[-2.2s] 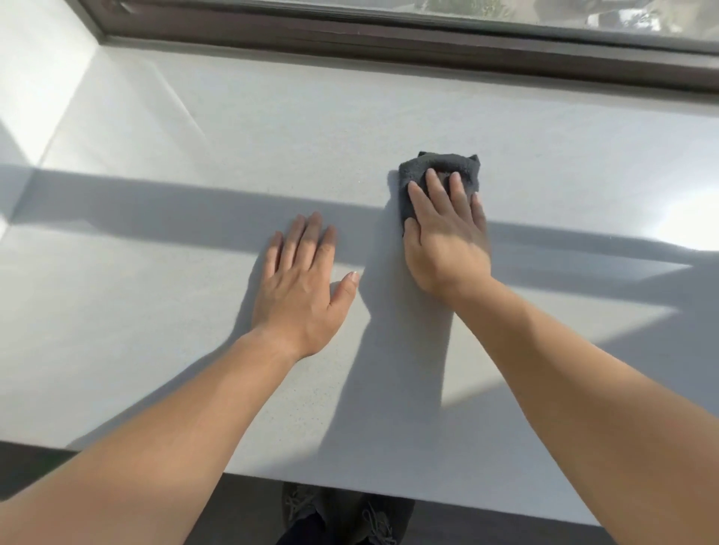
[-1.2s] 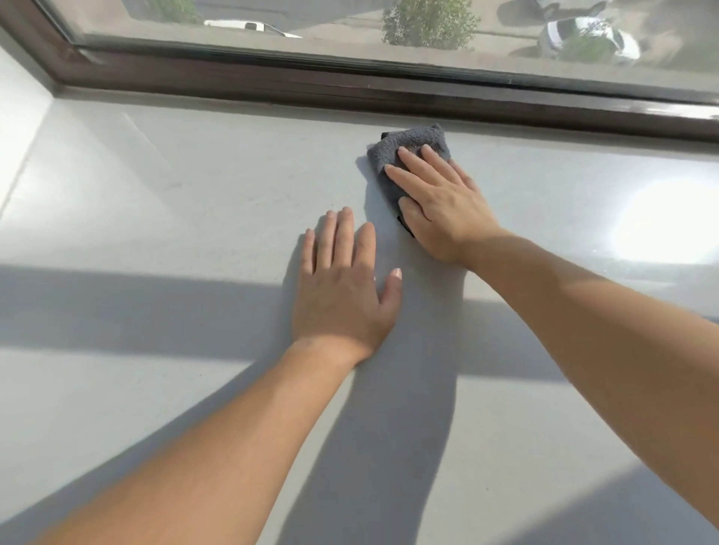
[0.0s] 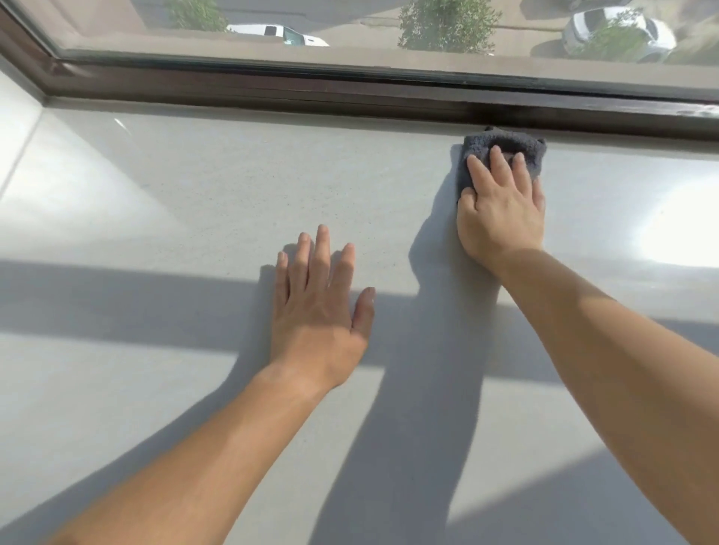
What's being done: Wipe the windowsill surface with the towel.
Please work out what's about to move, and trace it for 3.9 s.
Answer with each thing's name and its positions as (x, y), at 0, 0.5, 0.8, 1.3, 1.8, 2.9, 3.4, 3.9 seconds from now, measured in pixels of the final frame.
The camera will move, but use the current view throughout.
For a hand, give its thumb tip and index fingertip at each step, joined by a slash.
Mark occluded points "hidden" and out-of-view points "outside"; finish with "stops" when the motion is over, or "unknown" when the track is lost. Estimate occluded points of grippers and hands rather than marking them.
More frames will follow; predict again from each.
dark gray folded towel: (501, 166) (455, 221) (525, 219) (505, 277) (464, 352) (518, 483) (533, 537) (604, 459)
left hand: (365, 287)/(344, 242) (380, 326)/(354, 279) (374, 322)/(348, 274) (380, 323)/(351, 274) (375, 326)/(347, 275) (318, 451)/(304, 373) (326, 497)/(316, 410) (369, 420)/(353, 351)
right hand: (469, 191)/(470, 157) (437, 261)/(428, 220) (497, 253)/(498, 213) (478, 318)/(473, 270) (447, 400)/(435, 346) (491, 537)/(483, 462) outside/(501, 507) (555, 491)/(563, 421)

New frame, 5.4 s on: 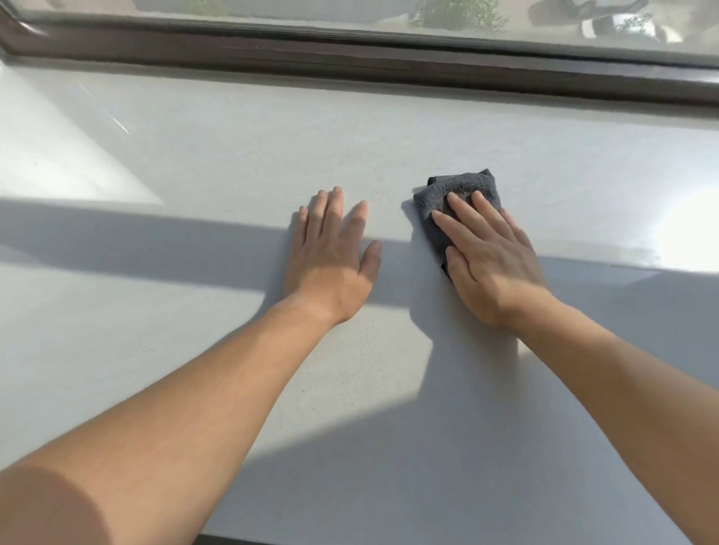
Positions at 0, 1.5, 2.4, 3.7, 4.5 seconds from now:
dark gray folded towel: (462, 216) (576, 138) (576, 196) (588, 310) (636, 393)
left hand: (371, 239)/(358, 200) (425, 228)/(403, 189) (441, 233)/(419, 196) (479, 314)/(457, 277) (499, 316)/(488, 284)
right hand: (454, 247)/(440, 210) (549, 158)/(550, 128) (554, 220)/(551, 186) (565, 346)/(558, 304) (607, 428)/(604, 380)

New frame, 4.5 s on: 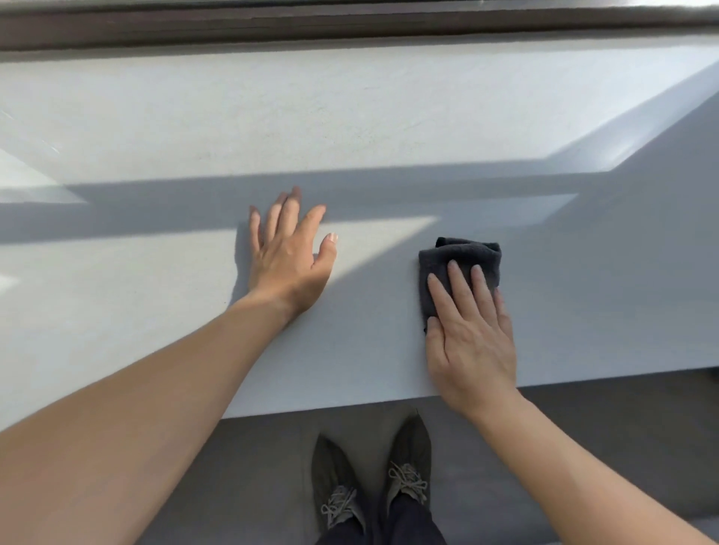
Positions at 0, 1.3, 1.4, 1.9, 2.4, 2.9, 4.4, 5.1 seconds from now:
dark gray folded towel: (460, 281) (513, 164) (465, 178) (455, 138) (412, 103) (415, 76) (548, 134) (591, 241)
left hand: (326, 234)/(319, 208) (387, 204)/(376, 175) (385, 199)/(375, 175) (381, 156)/(361, 128) (388, 168)/(360, 137) (391, 174)/(363, 141) (389, 167)/(357, 138) (500, 282)/(463, 236)
right hand: (436, 320)/(436, 277) (488, 186)/(491, 155) (448, 205)/(444, 172) (447, 170)/(431, 141) (412, 131)/(391, 109) (414, 100)/(395, 77) (529, 161)/(521, 130) (589, 280)/(562, 243)

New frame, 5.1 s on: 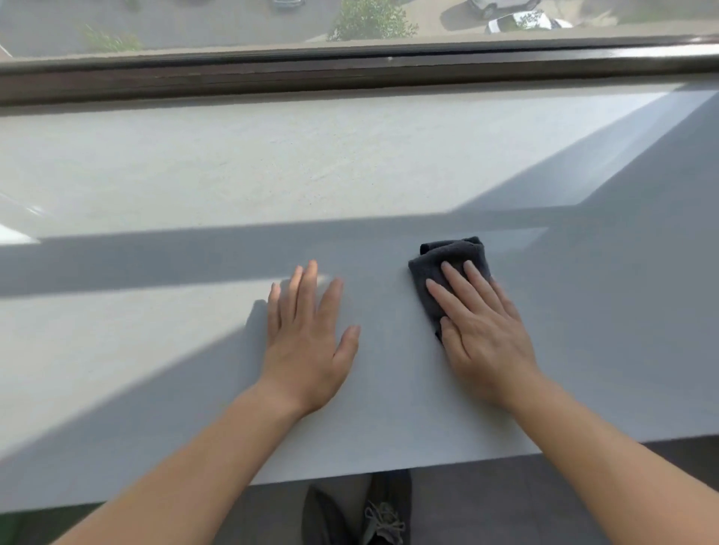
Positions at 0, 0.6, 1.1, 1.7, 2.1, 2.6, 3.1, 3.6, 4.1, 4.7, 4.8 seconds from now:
dark gray folded towel: (453, 283) (485, 380) (517, 371) (515, 231) (490, 181) (497, 109) (512, 94) (529, 117) (509, 163) (538, 195) (572, 188)
left hand: (352, 324)/(335, 278) (364, 342)/(340, 285) (364, 322)/(340, 286) (395, 232)/(374, 200) (403, 207)/(378, 179) (408, 202)/(381, 170) (409, 204)/(382, 172) (414, 211)/(386, 179) (416, 209)/(388, 178) (422, 207)/(390, 175) (423, 205)/(391, 174)
right hand: (448, 320)/(433, 284) (461, 426)/(457, 371) (495, 411)/(490, 358) (512, 255)/(494, 222) (492, 206)/(472, 180) (485, 129)/(476, 106) (502, 110)/(492, 88) (507, 139)/(502, 113) (501, 191)/(485, 164) (540, 223)/(520, 194) (559, 213)/(550, 180)

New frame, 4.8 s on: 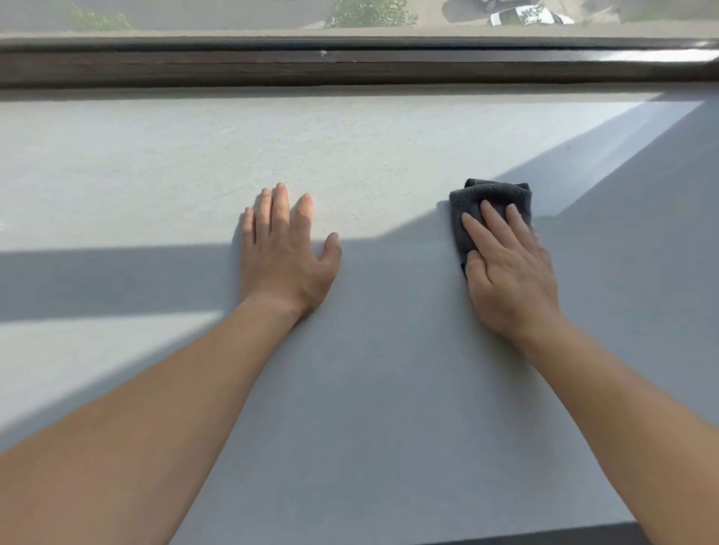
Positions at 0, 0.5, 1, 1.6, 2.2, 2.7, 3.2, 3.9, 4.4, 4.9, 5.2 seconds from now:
dark gray folded towel: (492, 222) (518, 269) (520, 362) (545, 421) (651, 346) (611, 262) (550, 225) (573, 138) (530, 112) (568, 117) (606, 130)
left hand: (328, 236)/(300, 197) (377, 269)/(346, 211) (428, 359)/(404, 297) (416, 361)/(395, 299) (446, 342)/(421, 295) (475, 262)/(452, 222) (466, 254)/(436, 206) (474, 259)/(445, 225) (502, 218)/(472, 180) (517, 216)/(484, 176) (523, 208)/(488, 168)
right hand: (477, 250)/(472, 212) (499, 303)/(490, 260) (505, 410)/(490, 355) (553, 481)/(523, 421) (636, 385)/(615, 331) (585, 295)/(576, 251) (540, 260)/(521, 219) (552, 160)/(543, 130) (511, 137)/(500, 105) (569, 141)/(544, 114) (591, 159)/(572, 125)

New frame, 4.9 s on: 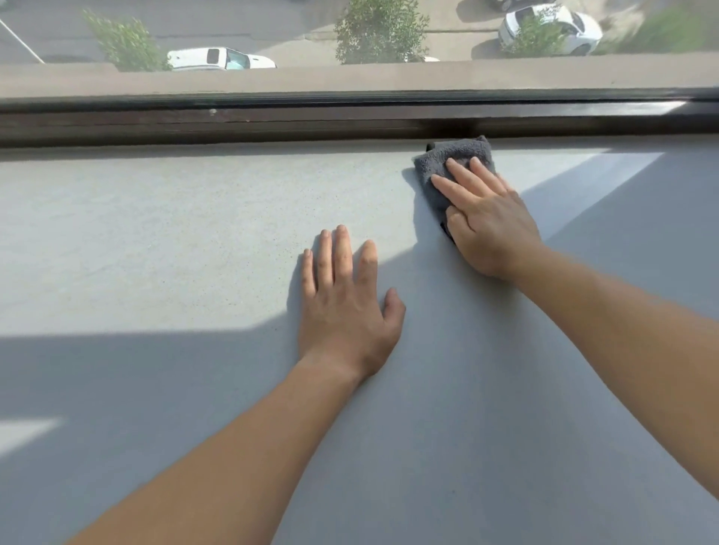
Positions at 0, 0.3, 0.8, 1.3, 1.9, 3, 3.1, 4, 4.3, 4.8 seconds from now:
dark gray folded towel: (457, 182) (489, 200) (511, 233) (564, 249) (516, 347) (611, 504) (579, 537) (671, 472) (703, 368) (656, 308)
left hand: (388, 289)/(365, 244) (390, 284)/(366, 237) (434, 338)/(407, 283) (434, 343)/(407, 284) (432, 348)/(405, 287) (458, 480)/(429, 396) (459, 477)/(429, 393) (515, 396)/(497, 340) (521, 401)/(485, 336) (515, 403)/(480, 337)
right hand: (456, 207)/(439, 175) (473, 229)/(460, 191) (508, 264)/(488, 225) (551, 285)/(534, 241) (511, 405)/(485, 346) outside/(574, 478) outside/(537, 514) (651, 527)/(627, 450) (677, 402)/(662, 345) (622, 340)/(609, 291)

